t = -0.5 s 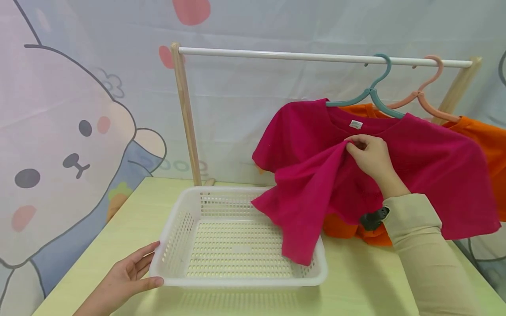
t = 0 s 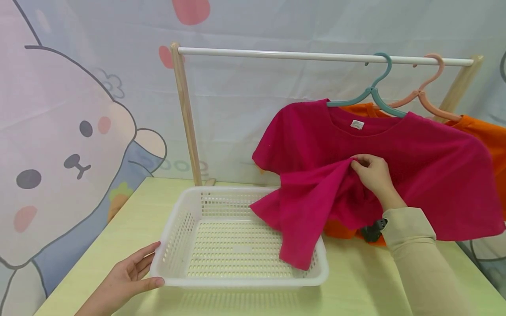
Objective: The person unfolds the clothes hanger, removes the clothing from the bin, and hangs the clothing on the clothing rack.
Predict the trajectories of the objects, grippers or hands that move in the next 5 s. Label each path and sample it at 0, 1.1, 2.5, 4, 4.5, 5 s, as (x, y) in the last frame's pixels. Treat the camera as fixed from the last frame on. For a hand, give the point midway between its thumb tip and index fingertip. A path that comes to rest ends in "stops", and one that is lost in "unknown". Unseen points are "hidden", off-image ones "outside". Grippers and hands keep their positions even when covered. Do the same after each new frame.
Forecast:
magenta T-shirt: (376, 171) (375, 171) (374, 172) (363, 165) (362, 162) (363, 158)
right hand: (343, 160) (317, 175) (300, 217) (309, 181) (314, 147) (324, 126)

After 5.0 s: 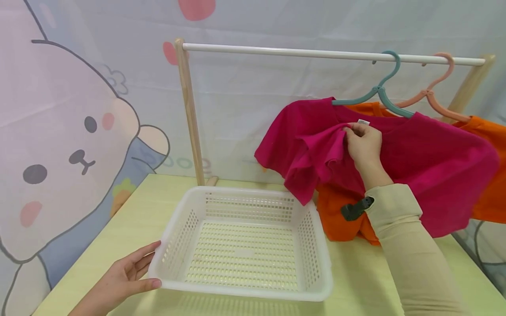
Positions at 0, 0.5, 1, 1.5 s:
right hand: (337, 128) (332, 130) (320, 155) (316, 175)

